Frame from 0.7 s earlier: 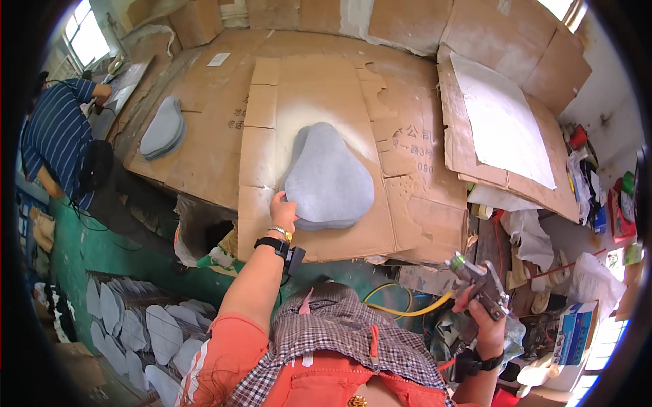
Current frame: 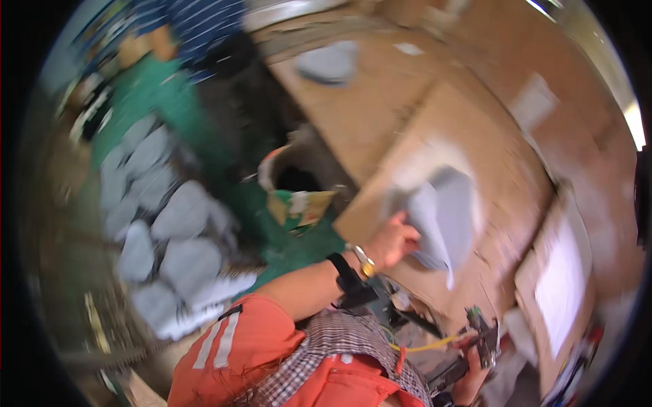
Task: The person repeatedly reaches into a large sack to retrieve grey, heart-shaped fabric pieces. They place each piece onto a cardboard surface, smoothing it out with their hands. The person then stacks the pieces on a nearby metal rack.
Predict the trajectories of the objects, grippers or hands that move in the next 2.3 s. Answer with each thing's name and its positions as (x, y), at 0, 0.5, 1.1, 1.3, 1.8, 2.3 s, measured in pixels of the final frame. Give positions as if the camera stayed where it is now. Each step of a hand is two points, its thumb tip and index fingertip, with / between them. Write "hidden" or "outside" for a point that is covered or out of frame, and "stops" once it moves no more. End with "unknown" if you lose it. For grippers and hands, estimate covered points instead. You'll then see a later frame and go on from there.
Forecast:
grey heart-shaped fabric piece: (440, 224) (216, 208) (166, 213) stops
metal spray gun with yellow hose: (483, 338) (408, 287) (396, 306) (371, 298) (279, 262) (318, 277)
hinged wire rack shelf: hidden hidden hidden hidden (54, 296) (103, 253)
left hand: (419, 233)/(425, 211) (210, 213)/(203, 191) (212, 222)/(209, 225) (184, 242)/(174, 239) (84, 340)/(77, 362) (152, 317)/(128, 326)
right hand: (473, 349)/(477, 334) (396, 303)/(404, 276) (385, 326)/(387, 320) (360, 314)/(367, 303) (281, 281)/(279, 267) (317, 297)/(312, 280)

